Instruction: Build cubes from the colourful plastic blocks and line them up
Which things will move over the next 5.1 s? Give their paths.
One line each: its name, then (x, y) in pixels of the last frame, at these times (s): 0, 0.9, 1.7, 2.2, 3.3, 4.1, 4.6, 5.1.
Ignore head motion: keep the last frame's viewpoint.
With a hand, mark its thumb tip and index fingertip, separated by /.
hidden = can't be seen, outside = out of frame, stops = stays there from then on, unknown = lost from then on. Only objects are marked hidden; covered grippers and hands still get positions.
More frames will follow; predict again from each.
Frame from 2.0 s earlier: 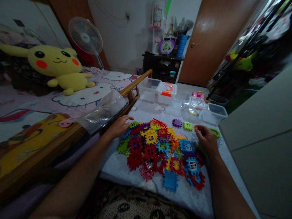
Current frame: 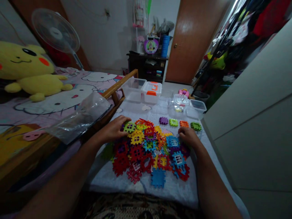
green square block tile: (129, 127) (171, 126) (182, 125) (196, 125) stops
orange window block tile: hidden hidden hidden hidden hidden (138, 127) (140, 125) (142, 123)
left hand: (129, 133)/(132, 122) (169, 133)/(171, 123) (167, 133)/(169, 122) (139, 128)/(138, 120) (138, 123)/(139, 121) (132, 128)/(135, 128) (139, 126)/(141, 122) (140, 126)/(140, 121)
right hand: (181, 134)/(179, 135) (175, 133)/(174, 125) (185, 131)/(183, 122) (199, 129)/(197, 122) (175, 134)/(172, 130) stops

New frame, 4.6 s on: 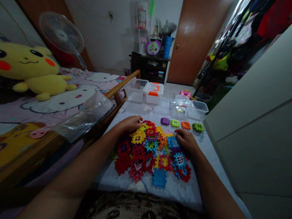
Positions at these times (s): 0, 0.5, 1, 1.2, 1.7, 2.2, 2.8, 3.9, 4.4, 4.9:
orange window block tile: (142, 125) (144, 123) (146, 121) (152, 125) (159, 131) (184, 119) (186, 124) stops
left hand: (141, 126)/(143, 122) (142, 126)/(142, 121) (148, 127)/(150, 117) (155, 133)/(157, 120) (158, 138)/(163, 124) (151, 128)/(151, 119) (130, 129)/(127, 126) (144, 126)/(144, 123) (146, 127)/(148, 127) (144, 127)/(147, 122)
right hand: (178, 135)/(174, 133) (177, 135)/(174, 133) (177, 134)/(174, 132) (168, 135)/(167, 125) (164, 137)/(160, 128) (183, 124)/(182, 115) (187, 128)/(186, 123) (185, 128)/(185, 119) (175, 134)/(172, 130) (175, 133)/(173, 131)

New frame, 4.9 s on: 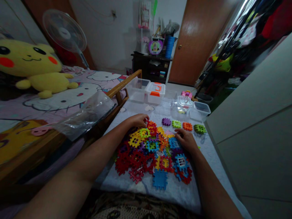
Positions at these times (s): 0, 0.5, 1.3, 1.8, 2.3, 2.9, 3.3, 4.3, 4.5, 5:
lime green block tile: (144, 133) (144, 133) (145, 132) (144, 127) (167, 120) (178, 123) stops
red frame block tile: (146, 121) (143, 114) (143, 122) stops
left hand: (145, 127)/(149, 122) (142, 118)/(143, 116) (142, 138)/(147, 128) (141, 133)/(147, 122) (163, 125)/(167, 116) (174, 127)/(178, 118) (176, 129)/(179, 119) (144, 119)/(148, 118) (141, 124)/(144, 121) (148, 123)/(152, 124)
right hand: (176, 134)/(174, 132) (176, 134)/(174, 132) (176, 134)/(174, 132) (176, 135)/(174, 132) (179, 135)/(175, 133) (183, 136)/(178, 134) stops

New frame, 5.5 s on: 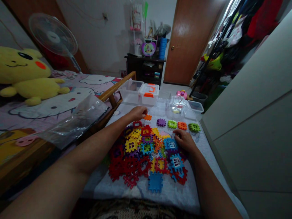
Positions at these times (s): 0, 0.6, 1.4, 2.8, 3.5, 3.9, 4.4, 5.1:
solid orange block tile: (147, 117) (146, 122) (180, 121) (182, 125) stops
red frame block tile: (137, 124) (137, 124) (137, 124) (137, 124) (138, 121) (144, 122) stops
left hand: (144, 117)/(146, 117) (143, 127)/(145, 122) (177, 126)/(179, 118) (151, 117)/(152, 111) (136, 128)/(138, 125) (142, 129)/(145, 123) (141, 126)/(144, 120) (126, 121)/(126, 122)
right hand: (176, 136)/(173, 133) (176, 136)/(172, 133) (175, 135)/(171, 133) (176, 136)/(172, 135) (189, 140)/(185, 140) (188, 140)/(185, 138) (189, 140)/(185, 138) (147, 134)/(145, 128)

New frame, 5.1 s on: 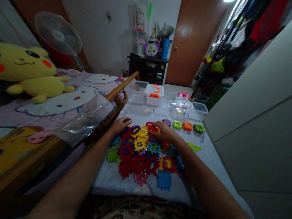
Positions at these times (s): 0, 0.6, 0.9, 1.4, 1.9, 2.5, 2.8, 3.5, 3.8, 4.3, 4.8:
red frame block tile: (150, 125) (150, 125) (151, 124) (149, 124) (149, 123) (155, 120) stops
red window block tile: (154, 130) (155, 120) hidden hidden hidden hidden hidden hidden hidden hidden hidden
right hand: (154, 133)/(151, 128) (156, 123)/(153, 118) (153, 121)/(150, 119) (149, 127)/(150, 123) (149, 126)/(150, 121) (155, 124)/(156, 117) (155, 124)/(157, 119) (156, 123)/(157, 118) (161, 114)/(161, 110) (156, 125)/(157, 120) (156, 127)/(155, 125)

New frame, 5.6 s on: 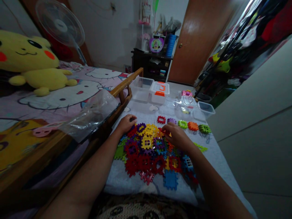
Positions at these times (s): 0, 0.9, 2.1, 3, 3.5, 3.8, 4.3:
dark purple block tile: hidden hidden (151, 125) (172, 121) stops
left hand: (137, 121)/(136, 120) (136, 121)/(136, 120) (137, 120)/(137, 120) (137, 117)/(137, 119) (139, 120)/(138, 119) (143, 128)/(141, 120) (142, 132)/(142, 120)
right hand: (165, 134)/(163, 134) (169, 142)/(166, 133) (152, 131)/(146, 119) (175, 124)/(171, 117) (176, 125)/(173, 116) (185, 131)/(182, 125) (190, 137)/(187, 132)

